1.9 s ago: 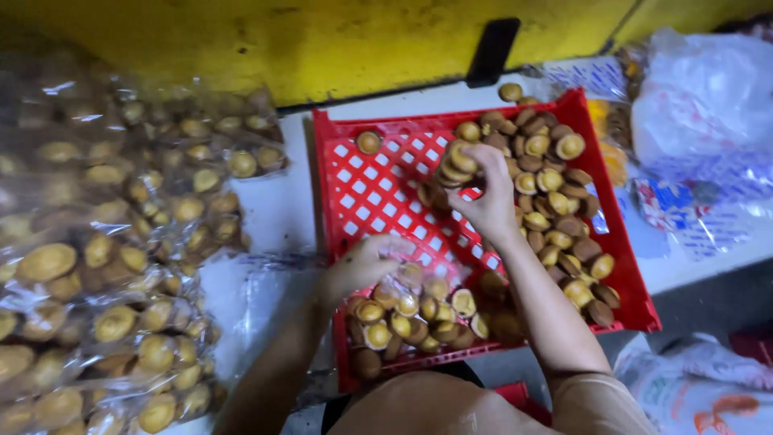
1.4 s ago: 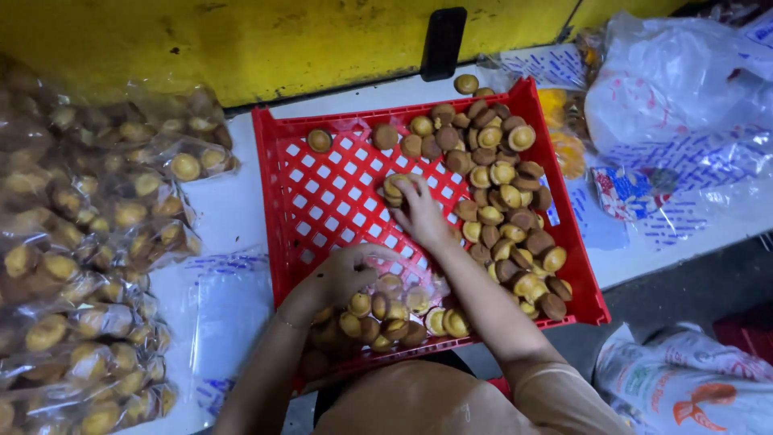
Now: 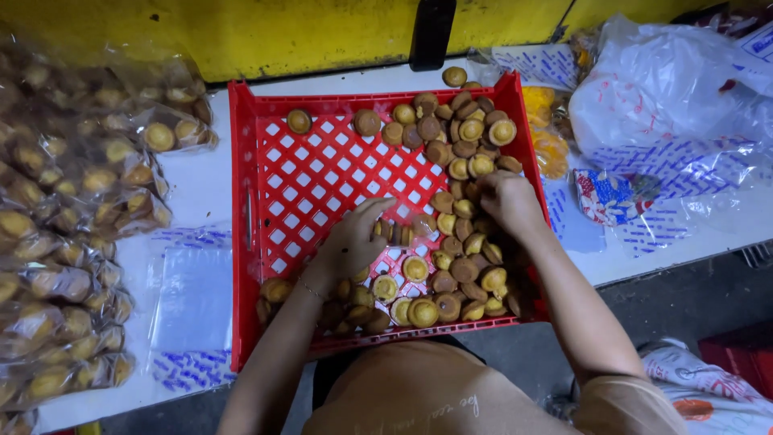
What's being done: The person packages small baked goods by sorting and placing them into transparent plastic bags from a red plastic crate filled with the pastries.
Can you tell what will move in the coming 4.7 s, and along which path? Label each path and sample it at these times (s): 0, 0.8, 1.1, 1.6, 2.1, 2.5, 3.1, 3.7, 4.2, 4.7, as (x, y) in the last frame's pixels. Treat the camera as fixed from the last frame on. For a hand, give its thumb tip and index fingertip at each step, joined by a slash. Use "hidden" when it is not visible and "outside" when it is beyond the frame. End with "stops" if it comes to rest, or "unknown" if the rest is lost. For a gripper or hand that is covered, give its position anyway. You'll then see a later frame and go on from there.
clear plastic pastry bag: (399, 234) (403, 243) (402, 235) (367, 235) (206, 167) (167, 142) (182, 150) stops
clear plastic pastry bag: hidden hidden hidden hidden hidden hidden (196, 295) (356, 307) (352, 293) (348, 296)
stack of small round pastries: (393, 233) (395, 232) (396, 232) (368, 237) (214, 171) (187, 151) (194, 159) stops
left hand: (377, 236)/(398, 202) (399, 246)/(407, 205) (382, 245)/(403, 198) (335, 232)/(365, 206) (170, 173)/(175, 162) (172, 179)/(140, 142) (201, 321)/(208, 313) (293, 271)/(307, 278) (319, 288)/(333, 277) (306, 300)/(322, 292)
right hand: (479, 198)/(474, 186) (399, 245)/(405, 237) (504, 177)/(506, 168) (379, 228)/(373, 218) (339, 234)/(328, 225) (324, 263)/(318, 258) (177, 320)/(169, 297) (374, 253)/(378, 263) (493, 163)/(493, 151) (476, 200)/(469, 177)

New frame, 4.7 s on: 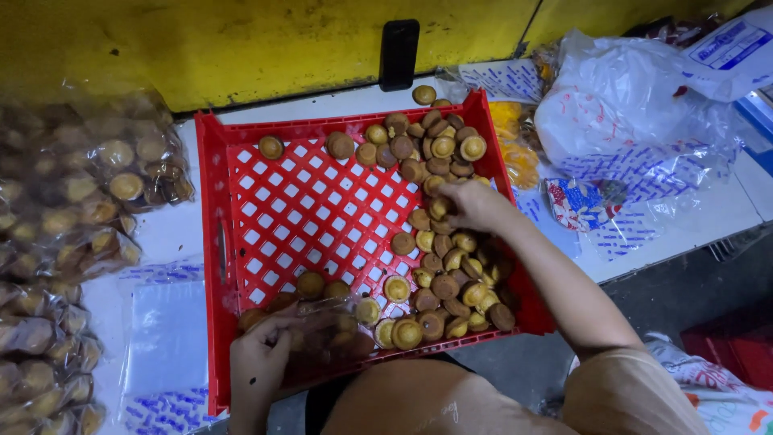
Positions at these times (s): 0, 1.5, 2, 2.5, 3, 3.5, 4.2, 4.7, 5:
clear plastic pastry bag: (329, 324) (284, 350) (334, 301) (356, 247) (364, 266) (357, 252) (302, 255) (159, 209) (161, 207)
stack of small round pastries: (440, 199) (453, 174) (395, 224) (349, 234) (362, 262) (351, 247) (309, 261) (169, 214) (166, 216)
left hand: (284, 332)/(301, 322) (241, 332)/(251, 333) (320, 273)/(336, 261) (370, 267)/(382, 236) (342, 264)/(357, 239) (336, 268)/(353, 223) (272, 245)/(278, 227) (144, 200)/(140, 197) (175, 326)/(160, 307)
right hand: (453, 216)/(444, 194) (446, 194)/(449, 162) (392, 250)/(386, 212) (343, 280)/(336, 254) (400, 215)/(406, 208) (424, 193)/(439, 176) (298, 248)/(309, 246) (271, 260)/(265, 256) (334, 252)/(286, 210)

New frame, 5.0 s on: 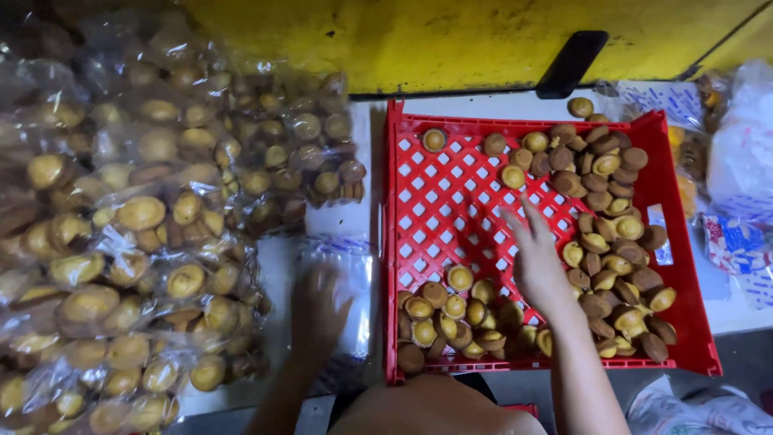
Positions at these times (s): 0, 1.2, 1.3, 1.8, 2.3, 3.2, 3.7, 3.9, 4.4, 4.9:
clear plastic pastry bag: hidden (486, 322) (498, 332) (493, 342) (503, 314) (542, 283) (539, 279) (546, 270) (552, 291) (522, 277)
stack of small round pastries: hidden (510, 150) (510, 142) (453, 130) (576, 141) (610, 189) (545, 222) (584, 209) (595, 230) (508, 269)
left hand: (349, 296)/(342, 276) (430, 324)/(446, 302) (436, 336)/(451, 313) (440, 346)/(452, 329) (464, 295)/(470, 286) (511, 265)/(531, 253) (518, 262)/(537, 251) (516, 260)/(523, 247) (528, 262)/(546, 245) (502, 278)/(531, 243)
right hand: (537, 256)/(504, 209) (508, 164)/(513, 146) (497, 151)/(508, 132) (446, 146)/(454, 121) (557, 157)/(592, 130) (576, 192)/(631, 172) (529, 240)/(554, 203) (571, 221)/(606, 187) (570, 249)/(595, 205) (507, 281)/(509, 270)

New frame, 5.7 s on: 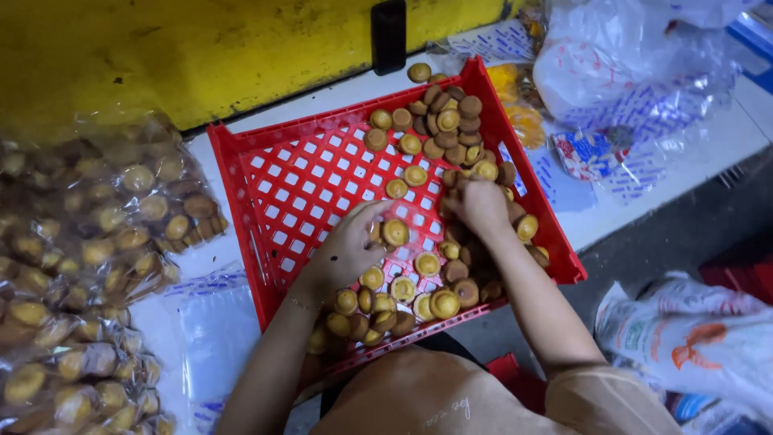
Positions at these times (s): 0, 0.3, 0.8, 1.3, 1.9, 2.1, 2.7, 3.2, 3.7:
clear plastic pastry bag: (394, 234) (406, 225) (402, 226) (330, 241) (40, 138) (5, 144) hidden hidden hidden
clear plastic pastry bag: hidden hidden hidden hidden hidden hidden (335, 321) (418, 324) (344, 290)
stack of small round pastries: (382, 233) (395, 224) (391, 220) (344, 238) hidden hidden hidden hidden hidden
left hand: (380, 256)/(395, 205) (386, 243)/(401, 193) (386, 241)/(400, 196) (323, 220)/(324, 219) (39, 132)/(13, 114) (149, 208)/(116, 186) (319, 325)/(320, 316) (380, 300)/(378, 295) (308, 300)/(313, 280)
right hand: (449, 200)/(459, 187) (454, 201)/(454, 194) (408, 236)/(401, 231) (365, 229)/(355, 224) (421, 265)/(415, 259) (422, 245)/(410, 228) (337, 322)/(313, 296) (407, 289)/(434, 284) (390, 238)/(379, 228)

